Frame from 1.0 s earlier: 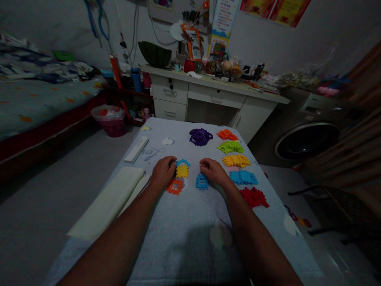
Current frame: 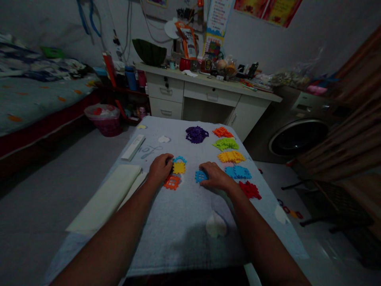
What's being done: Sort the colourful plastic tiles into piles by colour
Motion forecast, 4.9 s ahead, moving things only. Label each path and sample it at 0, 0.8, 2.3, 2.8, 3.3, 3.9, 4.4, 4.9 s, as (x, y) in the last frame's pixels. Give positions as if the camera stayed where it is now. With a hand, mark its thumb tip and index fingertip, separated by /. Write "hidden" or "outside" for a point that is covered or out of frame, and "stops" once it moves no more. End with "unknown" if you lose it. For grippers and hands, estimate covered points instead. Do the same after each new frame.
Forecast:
blue window tile: (201, 176) (248, 169) hidden hidden hidden hidden hidden hidden
solid yellow tile: (179, 168) (179, 168) (179, 167) (197, 161) (205, 158) hidden hidden hidden
right hand: (201, 184)/(199, 171) (251, 174)/(245, 165) (182, 173)/(178, 164) (200, 161)/(199, 160) (206, 163)/(204, 154) (232, 159)/(226, 150) (185, 167)/(181, 155) (184, 169)/(179, 157)

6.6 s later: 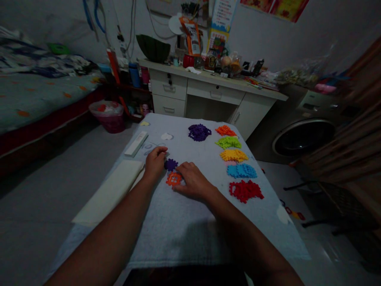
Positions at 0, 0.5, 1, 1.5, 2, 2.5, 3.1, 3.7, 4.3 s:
orange window tile: (174, 180) (181, 173) (185, 172) (213, 146) (226, 129) (224, 130) (223, 128) hidden hidden
solid purple tile: (171, 164) (171, 164) (171, 164) (172, 163) (186, 162) (186, 162) (186, 162) (186, 162) (202, 126)
left hand: (165, 154)/(167, 149) (165, 154)/(167, 150) (166, 154)/(169, 150) (173, 161)/(166, 162) (180, 162)/(182, 153) (177, 159)/(180, 153) (175, 158)/(179, 152) (172, 154)/(174, 150) (174, 157)/(178, 152)
right hand: (173, 190)/(174, 173) (183, 172)/(181, 178) (184, 176)/(184, 168) (213, 150)/(211, 140) (228, 130)/(228, 126) (227, 128)/(226, 126) (225, 128)/(223, 125) (187, 170)/(186, 158) (204, 129)/(203, 123)

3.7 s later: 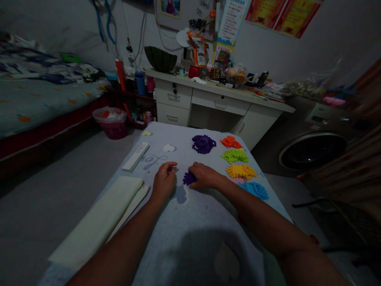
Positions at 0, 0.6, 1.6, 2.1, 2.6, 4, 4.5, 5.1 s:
solid purple tile: (189, 178) (208, 138) hidden hidden hidden hidden hidden hidden
bunch of red tiles: (258, 218) (258, 218) (258, 218) (258, 218) (258, 218) (254, 221) (216, 187) (222, 192)
left hand: (174, 170)/(176, 165) (176, 173)/(181, 168) (179, 176)/(184, 171) (182, 179)/(186, 176) (185, 182)/(188, 178) (243, 226)/(241, 196) (207, 188)/(200, 168) (203, 192)/(205, 177)
right hand: (190, 188)/(189, 174) (210, 142)/(208, 135) (201, 160)/(197, 155) (196, 194)/(194, 186) (218, 195)/(215, 186) (244, 196)/(237, 197) (207, 165)/(204, 166) (221, 168)/(218, 168)

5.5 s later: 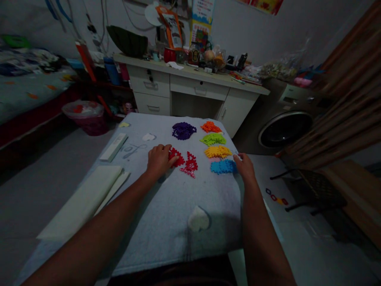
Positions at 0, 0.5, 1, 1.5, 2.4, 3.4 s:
bunch of blue tiles: (224, 167) (219, 166) (218, 169) (204, 162) (175, 158) (170, 159)
bunch of yellow tiles: (218, 152) (218, 152) (218, 152) (218, 152) (215, 152) (210, 150)
left hand: (177, 157)/(171, 146) (216, 181)/(214, 160) (216, 178)/(216, 159) (203, 169)/(201, 152) (171, 161)/(165, 145) (210, 157)/(207, 143)
right hand: (234, 155)/(236, 154) (220, 160)/(223, 161) (219, 158)/(219, 162) unknown

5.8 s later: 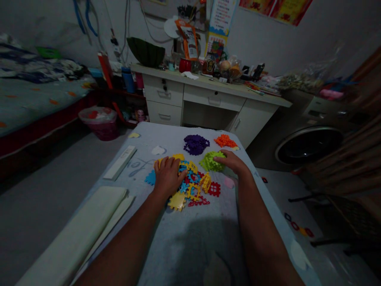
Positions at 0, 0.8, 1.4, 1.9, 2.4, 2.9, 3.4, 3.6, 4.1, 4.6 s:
bunch of lime green tiles: (212, 161) (198, 171) (192, 188) (196, 188) stops
bunch of purple tiles: (196, 145) (196, 145) (196, 145) (195, 144) (193, 148) (184, 166) (187, 168) (181, 174) (186, 189) (187, 189)
left hand: (185, 170)/(181, 161) (190, 174)/(188, 163) (172, 167)/(170, 159) (169, 165)/(161, 150) (169, 164)/(165, 154) (166, 161)/(165, 154) (169, 159)/(166, 155) (169, 158)/(166, 155) (172, 165)/(166, 154) (172, 163)/(167, 155)
right hand: (214, 158)/(215, 154) (201, 159)/(205, 151) (193, 179)/(186, 174) (199, 137)/(201, 142) (187, 142)/(191, 143) (181, 164)/(181, 160) (182, 161)/(185, 156) (179, 173)/(179, 161) (204, 177)/(197, 174) (216, 142)/(228, 132)

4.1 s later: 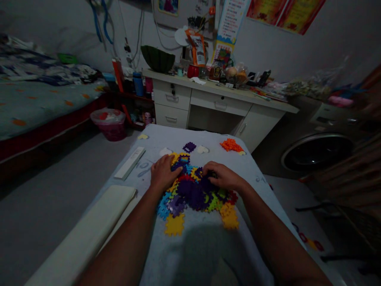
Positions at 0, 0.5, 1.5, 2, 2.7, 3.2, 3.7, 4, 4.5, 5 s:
bunch of purple tiles: (195, 191) (200, 240) stops
bunch of orange tiles: (231, 145) (229, 143) (218, 149) (189, 175) (189, 175) (186, 188) (192, 185) (190, 186) (198, 178) (198, 174)
orange square frame tile: hidden hidden hidden (230, 147) (215, 150) (196, 161) (196, 161) (196, 161) hidden hidden
left hand: (180, 167)/(174, 156) (179, 165)/(174, 157) (179, 165)/(174, 157) (179, 162)/(175, 157) (178, 165)/(175, 157) (178, 167)/(174, 159) (185, 182)/(181, 170) (185, 212)/(179, 177) (196, 197)/(194, 169) (188, 178)/(181, 158)
right hand: (212, 180)/(204, 177) (222, 145)/(234, 137) (215, 157)/(215, 143) (206, 153)/(205, 148) (212, 154)/(212, 148) (205, 191)/(200, 190) (224, 175)/(225, 170) (207, 181)/(213, 167) (202, 195)/(201, 171) (215, 177)/(214, 170)

